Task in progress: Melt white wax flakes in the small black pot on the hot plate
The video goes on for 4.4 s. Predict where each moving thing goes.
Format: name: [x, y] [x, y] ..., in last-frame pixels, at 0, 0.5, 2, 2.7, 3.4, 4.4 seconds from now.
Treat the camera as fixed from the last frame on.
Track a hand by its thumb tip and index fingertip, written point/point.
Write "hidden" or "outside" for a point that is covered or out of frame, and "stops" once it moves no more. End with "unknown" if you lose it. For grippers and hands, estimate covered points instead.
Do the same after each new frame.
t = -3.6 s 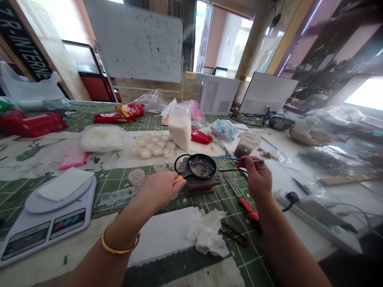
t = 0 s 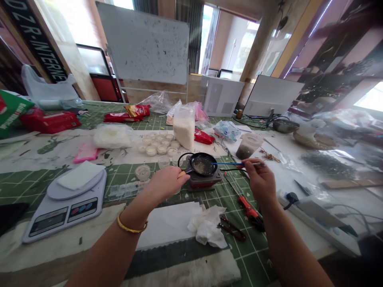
small black pot with wooden handle: [203, 165] [204, 165] [204, 165] [202, 163] [154, 168] [150, 172]
thin blue stirring brush: [236, 164] [238, 165] [239, 169] [202, 204] hidden hidden
left hand: [188, 174]/[179, 183] [189, 175]/[180, 184] [189, 177]/[179, 184] [186, 171]/[175, 182] [132, 186]/[127, 197] [131, 190]/[123, 204]
right hand: [248, 163]/[246, 163] [247, 161]/[246, 162] [252, 166]/[251, 166] [208, 207]/[200, 198] [207, 189]/[197, 178] [182, 185]/[184, 181]

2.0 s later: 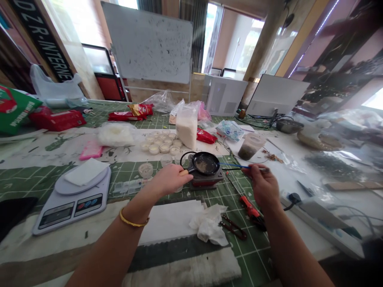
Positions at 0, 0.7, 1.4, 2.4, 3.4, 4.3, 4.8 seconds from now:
small black pot with wooden handle: [206, 164] [204, 162] [157, 166] [153, 170] [162, 171] [170, 172] [172, 172]
thin blue stirring brush: [241, 168] [204, 203] hidden hidden [235, 183] [222, 182] [209, 185]
left hand: [191, 175]/[181, 182] [188, 170]/[177, 181] [136, 184]/[130, 194] [134, 187]/[126, 200] [144, 191]/[142, 196] [145, 195]/[142, 188] [147, 194]/[143, 186]
right hand: [254, 165]/[252, 165] [209, 205]/[201, 197] [209, 187]/[199, 177] [184, 184]/[186, 179] [254, 166]/[233, 176] [224, 174]/[216, 181] [205, 187]/[202, 183]

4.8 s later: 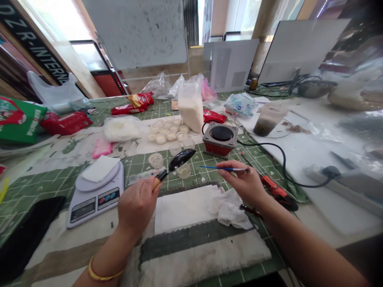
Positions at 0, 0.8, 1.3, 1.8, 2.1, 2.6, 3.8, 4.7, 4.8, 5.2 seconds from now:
thin blue stirring brush: [224, 168] [223, 169] [223, 169] [223, 169] [222, 169] [223, 169] [223, 169] [222, 170] [222, 170] [249, 160]
right hand: [221, 171]/[217, 167] [221, 171]/[216, 167] [220, 171]/[216, 167] [220, 171]/[216, 167] [220, 171]/[216, 168] [220, 171]/[216, 167] [219, 172]/[216, 168] [219, 171]/[216, 169] [219, 171]/[216, 169] [243, 163]/[235, 162]

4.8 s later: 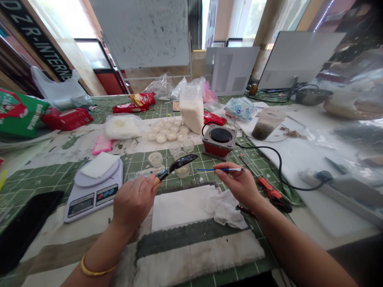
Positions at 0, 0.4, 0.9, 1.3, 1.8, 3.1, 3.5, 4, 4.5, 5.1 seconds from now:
small black pot with wooden handle: [183, 162] [181, 160] [178, 159] [189, 159] [179, 163] [180, 155] [178, 146] [161, 144] [119, 135] [106, 136]
thin blue stirring brush: [220, 170] [246, 161] [224, 209] [218, 133] [177, 163] [206, 146] [176, 175] [211, 172] [179, 172] [172, 161]
crumpled white tissue: [227, 210] [227, 210] [221, 213] [209, 138] [182, 155] [199, 142] [174, 168] [210, 179] [226, 196] [226, 196]
left hand: [158, 183]/[155, 177] [158, 183]/[152, 178] [159, 178]/[158, 192] [164, 186]/[169, 198] [166, 187]/[171, 201] [164, 190]/[170, 203] [162, 186]/[168, 202] [145, 184]/[156, 198] [121, 168]/[128, 176] [107, 167]/[118, 174]
right hand: [217, 171]/[214, 168] [240, 164]/[233, 162] [226, 209]/[222, 210] [210, 136]/[210, 133] [179, 169]/[170, 161] [195, 147]/[197, 147] [175, 174]/[171, 171] [207, 177]/[212, 180] [179, 178]/[179, 163] [171, 165]/[171, 154]

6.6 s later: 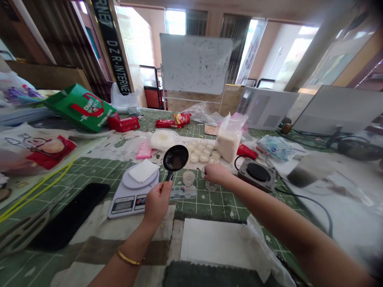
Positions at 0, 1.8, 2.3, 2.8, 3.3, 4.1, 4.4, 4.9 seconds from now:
small black pot with wooden handle: [175, 158] [196, 170] [195, 169] [201, 175] [202, 177] [203, 185] [201, 185] [197, 181]
white plastic scoop: hidden hidden hidden hidden [244, 115] [207, 175] [203, 170] [200, 171]
left hand: [171, 182]/[171, 192] [184, 190]/[180, 196] [184, 190]/[181, 196] [187, 192]/[183, 200] [185, 191]/[182, 201] [182, 195]/[177, 205] [180, 194]/[176, 203] [177, 192]/[173, 202]

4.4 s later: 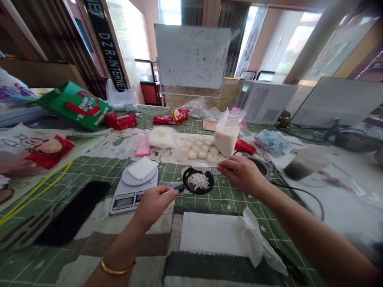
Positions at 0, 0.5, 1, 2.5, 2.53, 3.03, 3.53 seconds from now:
small black pot with wooden handle: [198, 181] [194, 177] [188, 172] [170, 168] [170, 168] [169, 166] [178, 169]
white plastic scoop: [200, 167] [197, 167] [192, 161] hidden hidden [167, 130] [182, 146]
left hand: [178, 190]/[175, 198] [174, 188]/[171, 197] [170, 184]/[166, 195] [156, 179]/[154, 191] [156, 179]/[154, 191] [156, 177]/[152, 190] [162, 180]/[159, 190]
right hand: [219, 170]/[217, 170] [218, 169]/[216, 170] [210, 163]/[209, 164] [163, 133]/[164, 131] [163, 133]/[164, 131] [176, 126]/[176, 127] [198, 146]/[195, 146]

